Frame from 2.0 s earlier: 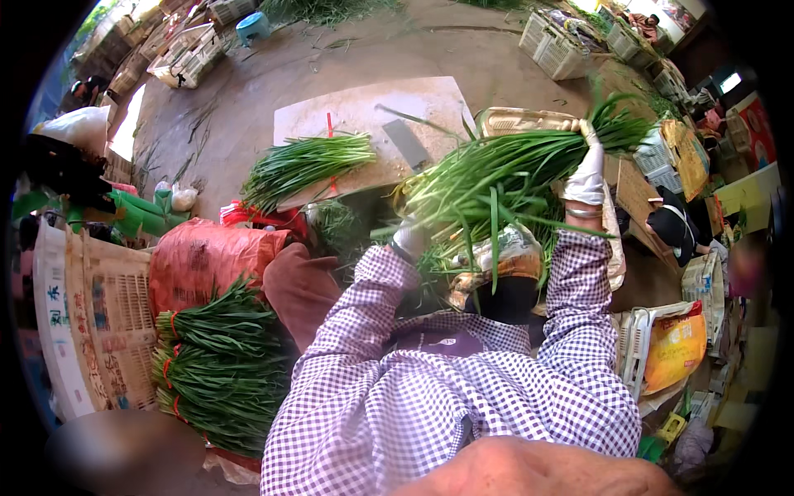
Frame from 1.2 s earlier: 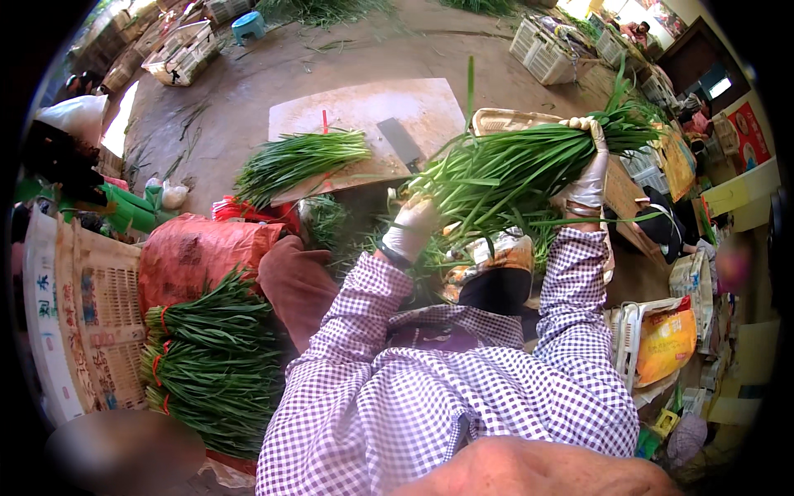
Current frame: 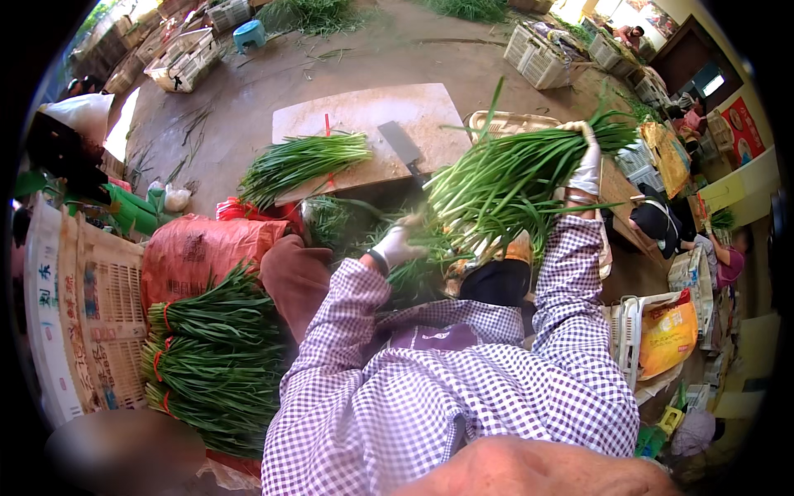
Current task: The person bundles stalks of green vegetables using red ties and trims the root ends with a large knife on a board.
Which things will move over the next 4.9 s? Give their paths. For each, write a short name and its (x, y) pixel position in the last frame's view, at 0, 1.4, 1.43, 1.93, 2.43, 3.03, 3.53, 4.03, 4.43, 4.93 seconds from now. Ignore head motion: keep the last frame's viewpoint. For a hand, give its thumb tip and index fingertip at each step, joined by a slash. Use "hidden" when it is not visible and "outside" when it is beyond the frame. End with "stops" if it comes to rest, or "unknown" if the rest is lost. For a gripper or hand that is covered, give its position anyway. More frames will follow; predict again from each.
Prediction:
loose bunch of green stalks: (521, 171) (514, 166) (512, 168) (493, 184) (503, 179) (497, 183) (492, 181) (511, 177) (501, 177) (505, 173)
left hand: (423, 248)/(423, 229) (378, 211)/(389, 213) (387, 211)/(400, 213) (409, 203)/(429, 190) (425, 206)/(430, 205) (413, 209)/(436, 200) (428, 217)/(434, 208) (415, 259)/(410, 251) (436, 241)/(444, 240) (443, 228)/(449, 226)
right hand: (584, 124)/(579, 130) (591, 129)/(585, 132) (587, 129)/(580, 131) (560, 155)/(558, 154) (560, 145)/(556, 147) (561, 149)/(559, 150) (551, 145)/(547, 143) (576, 141)/(573, 140) (566, 143)/(563, 141) (569, 144)/(565, 143)

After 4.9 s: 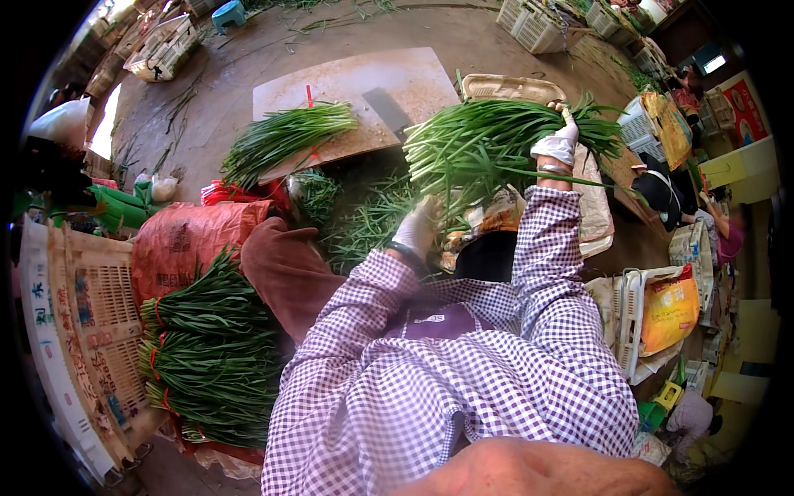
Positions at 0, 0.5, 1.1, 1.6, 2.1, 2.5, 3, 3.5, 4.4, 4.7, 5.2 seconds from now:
loose bunch of green stalks: (496, 136) (486, 140) (489, 139) (491, 136) (501, 147) (502, 176) (490, 175) (489, 169) (474, 158) (494, 158) (473, 140)
left hand: (431, 198)/(438, 194) (439, 193)/(444, 188) (426, 231)/(431, 216) (434, 188)/(437, 193) (403, 201)/(405, 205) (418, 189)/(433, 191) (411, 190)/(417, 189) (375, 195)/(379, 197) (397, 207)/(422, 193) (384, 216)/(394, 231) (371, 193)/(410, 176)
right hand: (565, 106)/(560, 106) (558, 105)/(553, 104) (565, 96)/(557, 97) (551, 95)/(543, 97) (569, 99)/(560, 100) (560, 121)/(557, 120) (565, 107)/(558, 108) (575, 98)/(567, 99) (533, 111)/(528, 109) (566, 100)/(561, 99) (547, 91)/(539, 87)

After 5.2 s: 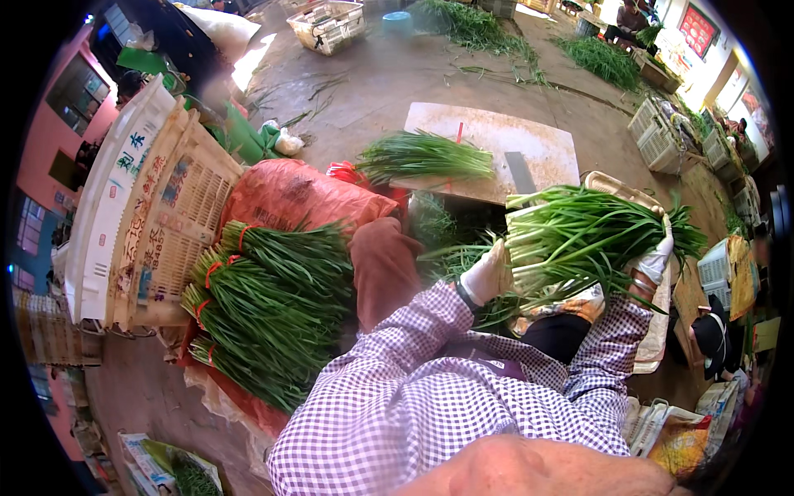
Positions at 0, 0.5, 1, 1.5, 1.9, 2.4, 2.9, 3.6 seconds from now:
loose bunch of green stalks: (588, 232) (585, 237) (595, 227) (606, 216) (590, 212) (590, 205) (593, 205) (581, 198)
left hand: (503, 237)/(535, 238) (504, 244)/(530, 239) (500, 266)/(499, 277) (501, 288)/(507, 283) (518, 248)/(520, 246) (491, 258)/(495, 259) (482, 286)/(476, 284) (523, 262)/(522, 259)
right hand: (659, 211)/(654, 206) (652, 209)/(648, 207) (663, 200)/(659, 199) (667, 186)/(665, 184) (649, 185)/(646, 183) (638, 172)/(630, 172) (642, 164)/(637, 171) (629, 159)/(624, 167)

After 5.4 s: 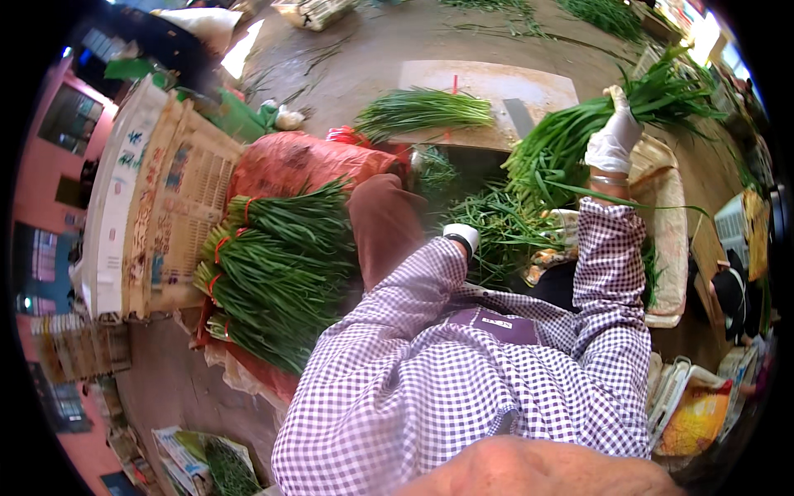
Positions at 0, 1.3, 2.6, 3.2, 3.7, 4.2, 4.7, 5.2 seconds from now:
loose bunch of green stalks: (577, 134) (400, 202) (395, 213) (393, 213) (395, 215) (396, 218) (384, 218) (385, 217)
left hand: (484, 249)/(487, 243) (337, 160)/(342, 153) (319, 190)/(325, 182) (318, 192)/(325, 183) (320, 193)/(325, 186) (321, 193)/(326, 184) (306, 196)/(312, 184) (307, 197)/(315, 187)
right hand: (619, 89)/(617, 96) (479, 216)/(458, 188) (513, 223)/(504, 210) (459, 230)/(463, 227) (496, 222)/(496, 221) (531, 233)/(532, 232) (460, 254)/(454, 220) (481, 229)/(478, 231)

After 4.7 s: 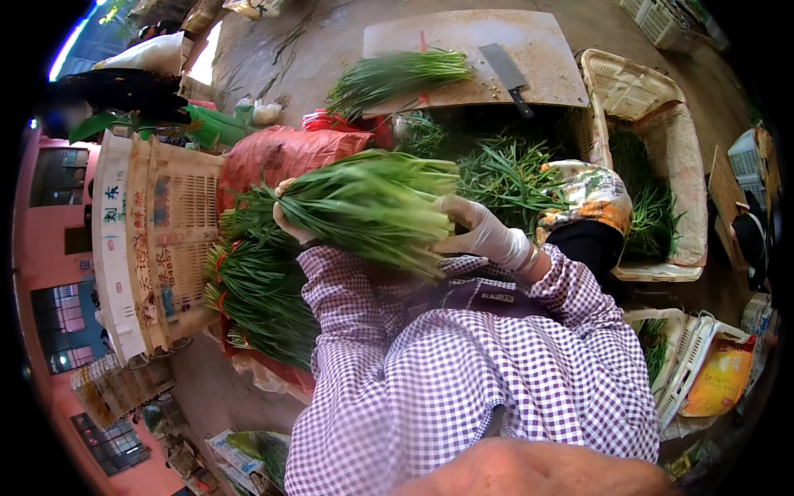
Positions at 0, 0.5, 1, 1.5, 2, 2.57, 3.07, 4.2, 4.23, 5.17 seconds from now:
right hand: (441, 240)/(428, 203) (464, 204)/(462, 205) (434, 200)/(441, 173) (433, 210)/(417, 190) (462, 203)/(458, 195) (449, 200)/(440, 173) (460, 176)/(459, 173) (433, 178)/(433, 179) (433, 177)/(433, 178) (438, 186)/(437, 174)

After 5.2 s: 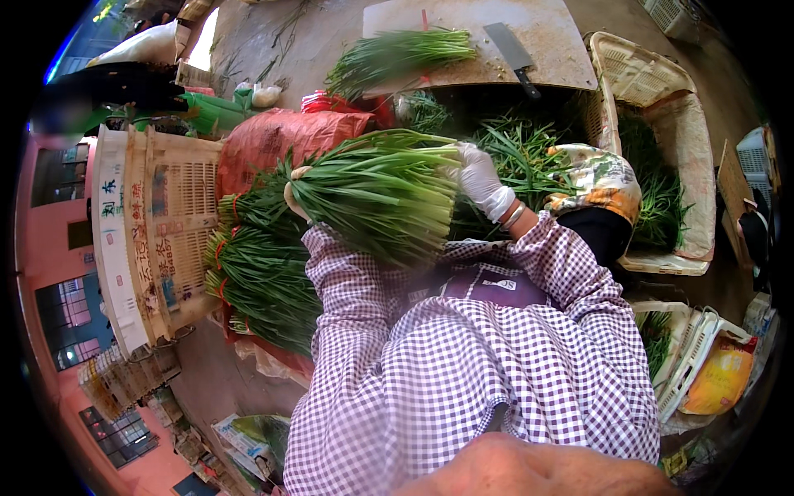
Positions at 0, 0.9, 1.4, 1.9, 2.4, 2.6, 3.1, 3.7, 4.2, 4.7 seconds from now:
loose bunch of green stalks: (375, 192) (369, 178) (374, 176) (376, 174) (373, 184) (375, 185) (375, 188) stops
right hand: (440, 168)/(439, 155) (421, 203)/(419, 195) (479, 207)/(481, 188) (434, 196)/(432, 191) (532, 154)/(530, 149) (468, 167)/(462, 157) (473, 178)/(474, 174) (441, 175)/(435, 171) (477, 173)/(475, 162) (456, 161)/(457, 158)

